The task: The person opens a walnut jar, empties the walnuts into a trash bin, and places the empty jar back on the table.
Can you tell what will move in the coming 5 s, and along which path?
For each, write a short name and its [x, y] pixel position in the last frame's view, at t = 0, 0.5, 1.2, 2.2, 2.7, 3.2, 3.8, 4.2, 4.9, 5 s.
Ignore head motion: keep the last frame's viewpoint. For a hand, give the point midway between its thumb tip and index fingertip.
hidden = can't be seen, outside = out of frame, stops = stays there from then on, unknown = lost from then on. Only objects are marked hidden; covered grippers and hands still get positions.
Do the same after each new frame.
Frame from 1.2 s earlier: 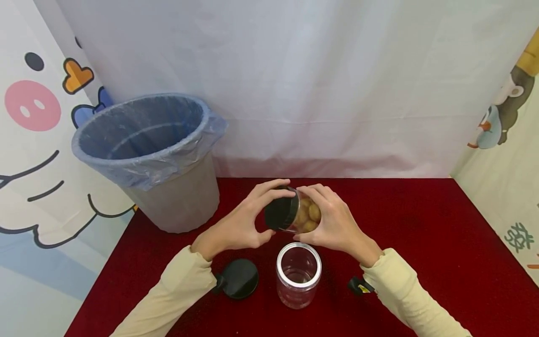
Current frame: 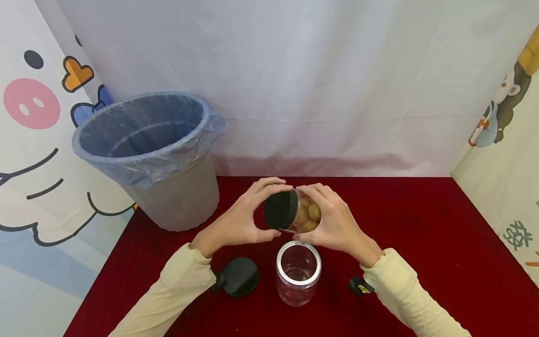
round black jar lid: [280, 209] [270, 204] [261, 207] [252, 213] [249, 214] [247, 214] [245, 217] [244, 218] [243, 222] [243, 222]
left hand: [281, 209] [277, 201] [266, 205] [257, 210] [255, 211] [252, 211] [250, 213] [250, 214] [249, 219] [249, 219]

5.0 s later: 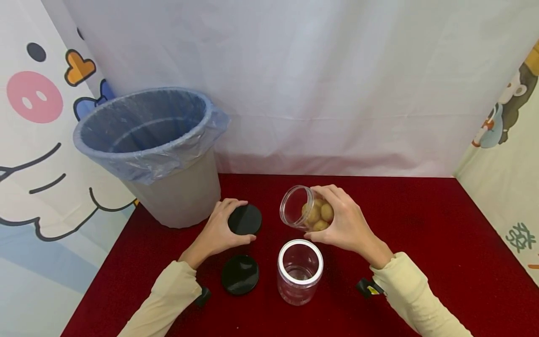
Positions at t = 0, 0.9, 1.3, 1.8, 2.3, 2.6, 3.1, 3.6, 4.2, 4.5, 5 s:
clear plastic jar: [307, 209] [307, 208] [307, 208] [308, 208] [309, 208] [310, 206] [312, 203] [312, 198] [310, 190] [310, 186] [305, 175]
round black jar lid: [244, 220] [245, 224] [247, 226] [248, 229] [251, 233] [251, 233] [250, 233] [247, 237] stops
bunch of brown walnuts: [318, 213] [318, 213] [318, 213] [320, 213] [321, 212] [322, 211] [324, 209] [324, 203] [323, 196] [322, 192] [319, 180]
left hand: [250, 217] [250, 220] [251, 221] [251, 225] [253, 227] [252, 229] [250, 225] [236, 212] [217, 206] [204, 203] [182, 201]

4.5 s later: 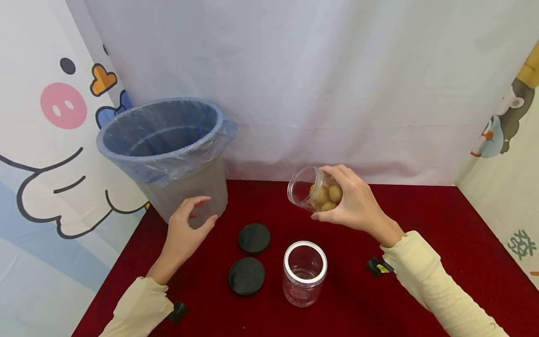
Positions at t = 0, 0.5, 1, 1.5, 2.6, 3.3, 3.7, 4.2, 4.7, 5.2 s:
clear plastic jar: [314, 190] [310, 179] [305, 169] [300, 160] [283, 146] [267, 135] [262, 131] [248, 124] [234, 117] [225, 111]
bunch of brown walnuts: [326, 196] [323, 184] [318, 176] [312, 166] [294, 153] [278, 143] [272, 139] [257, 133] [241, 125] [230, 122]
left hand: [213, 205] [193, 202] [170, 196] [149, 182] [126, 165] [135, 163] stops
right hand: [311, 193] [307, 184] [302, 175] [297, 167] [281, 152] [267, 142] [261, 137] [248, 130] [234, 121] [227, 115]

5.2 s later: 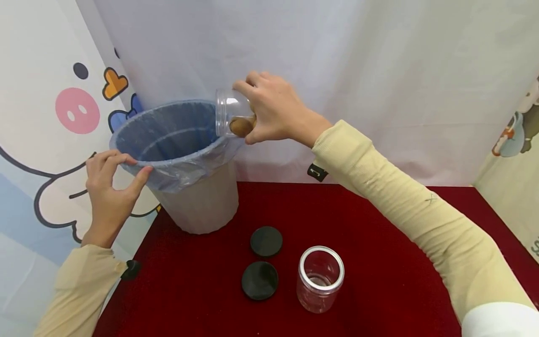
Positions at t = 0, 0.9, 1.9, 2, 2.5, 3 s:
clear plastic jar: [238, 113] [219, 113] [215, 116] stops
bunch of brown walnuts: [243, 124] [223, 119] [222, 122] [222, 122] [218, 122] hidden
right hand: [240, 118] [225, 114] [223, 108] [223, 108] [220, 111] [220, 105]

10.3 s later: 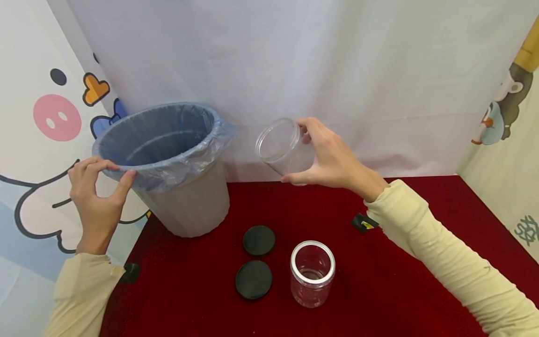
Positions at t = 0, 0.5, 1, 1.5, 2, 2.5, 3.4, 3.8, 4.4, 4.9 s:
clear plastic jar: [285, 151] [290, 158] [296, 168] [302, 178] [304, 183] [306, 189] [308, 199] [308, 203] [311, 206] [313, 213]
right hand: [284, 155] [287, 164] [292, 172] [297, 180] [300, 184] [301, 191] [303, 199] [302, 203] [304, 207] [306, 214]

